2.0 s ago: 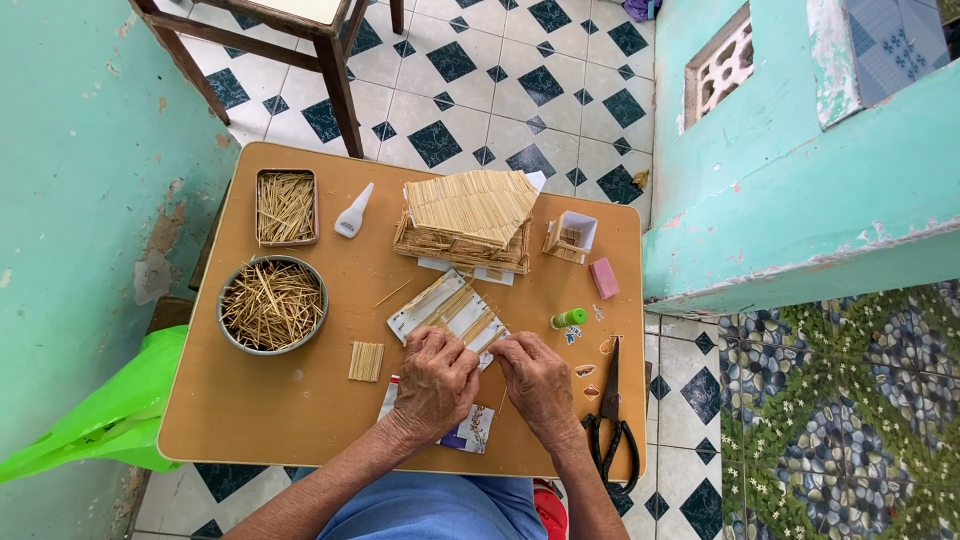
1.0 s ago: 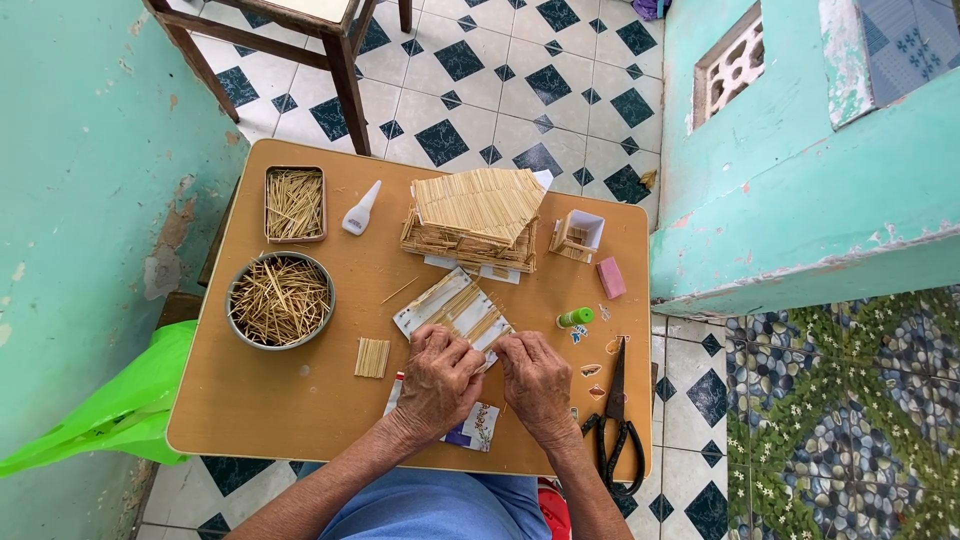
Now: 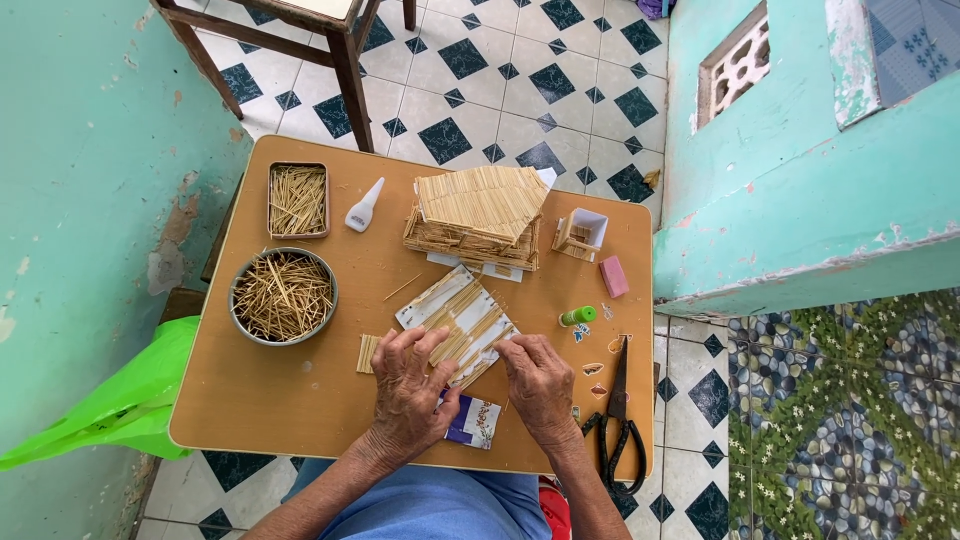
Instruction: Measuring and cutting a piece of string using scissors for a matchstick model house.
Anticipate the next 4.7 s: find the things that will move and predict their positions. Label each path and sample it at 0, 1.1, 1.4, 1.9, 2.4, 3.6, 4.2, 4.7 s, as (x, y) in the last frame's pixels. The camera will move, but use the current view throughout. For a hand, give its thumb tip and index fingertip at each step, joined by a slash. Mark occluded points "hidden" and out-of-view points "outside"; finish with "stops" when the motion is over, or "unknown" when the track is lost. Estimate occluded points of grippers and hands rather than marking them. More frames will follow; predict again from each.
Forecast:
left hand: (453, 387)/(455, 365) (438, 383)/(456, 369) (449, 383)/(458, 378) (443, 381)/(454, 372) (425, 379)/(431, 369) stops
right hand: (500, 348)/(499, 343) (510, 356)/(510, 342) (512, 355)/(511, 341) (506, 354)/(501, 338) (533, 368)/(535, 352) (514, 395)/(519, 376) (521, 375)/(527, 375) (527, 376)/(525, 369)

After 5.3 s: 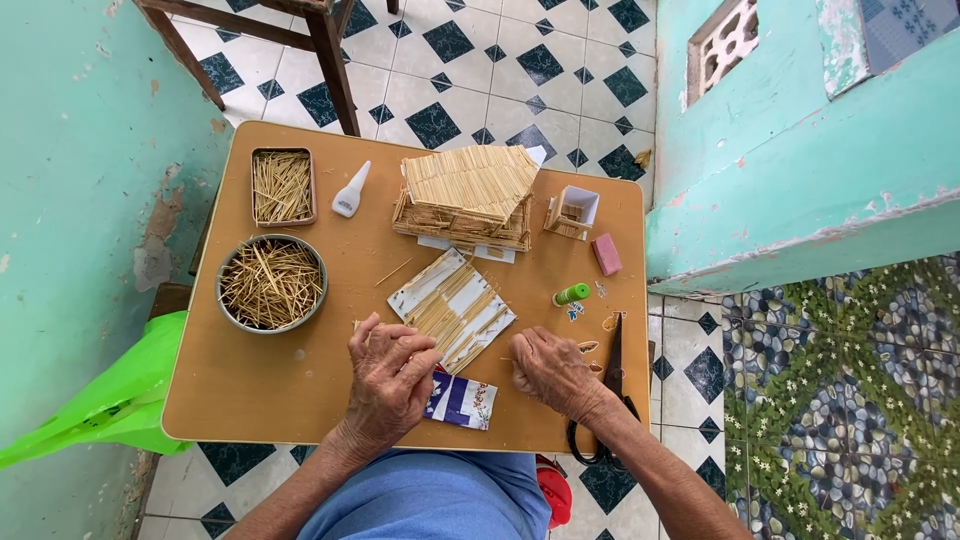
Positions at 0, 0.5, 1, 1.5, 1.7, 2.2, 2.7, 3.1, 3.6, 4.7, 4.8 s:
thin wooden stick: (510, 359) (492, 352) (496, 344) (483, 331) (481, 333) (479, 337) (475, 338) (474, 339) (474, 342) (490, 360) (480, 360)
left hand: (433, 365)/(439, 355) (484, 347)/(491, 352) (493, 343)/(490, 345) (466, 331)/(478, 332) (461, 334)/(474, 333) (470, 339)/(472, 341) (471, 340)/(475, 343) (469, 340)/(473, 343) (468, 341)/(474, 344) (488, 358)/(486, 363) (476, 363)/(478, 362)
right hand: (524, 354)/(520, 355) (506, 359)/(498, 360) (501, 347)/(503, 343) (488, 339)/(489, 340) (486, 338)/(487, 341) (486, 339)/(486, 341) (478, 339)/(480, 337) (478, 341)/(479, 341) (482, 341)/(483, 342) (582, 359)/(595, 349) (593, 367)/(623, 356)

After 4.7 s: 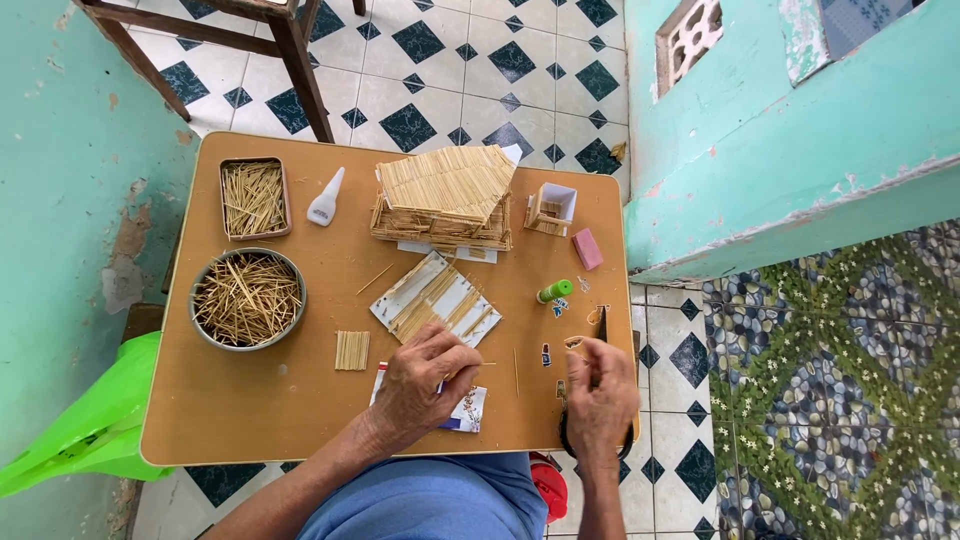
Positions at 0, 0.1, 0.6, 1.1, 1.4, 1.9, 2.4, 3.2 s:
black scissors: (600, 381) (600, 381) (605, 382) (595, 405) (587, 409) (608, 415) (630, 423) (621, 417)
thin wooden stick: (483, 363) (473, 363) (464, 397) (579, 459) (579, 456) (598, 438) (618, 446) hidden
left hand: (480, 360)/(478, 365) (468, 365)/(470, 365) (457, 394)/(463, 401) (565, 468)/(571, 472) (573, 466)/(567, 476) (594, 460)/(591, 470) (616, 462)/(617, 468) (621, 510)/(616, 518)
right hand: (573, 354)/(585, 343) (584, 360)/(613, 347) (597, 371)/(612, 356) (592, 393)/(607, 371) (586, 397)/(595, 370) (614, 415)/(609, 389) (647, 371)/(592, 380) (576, 390)/(572, 386)

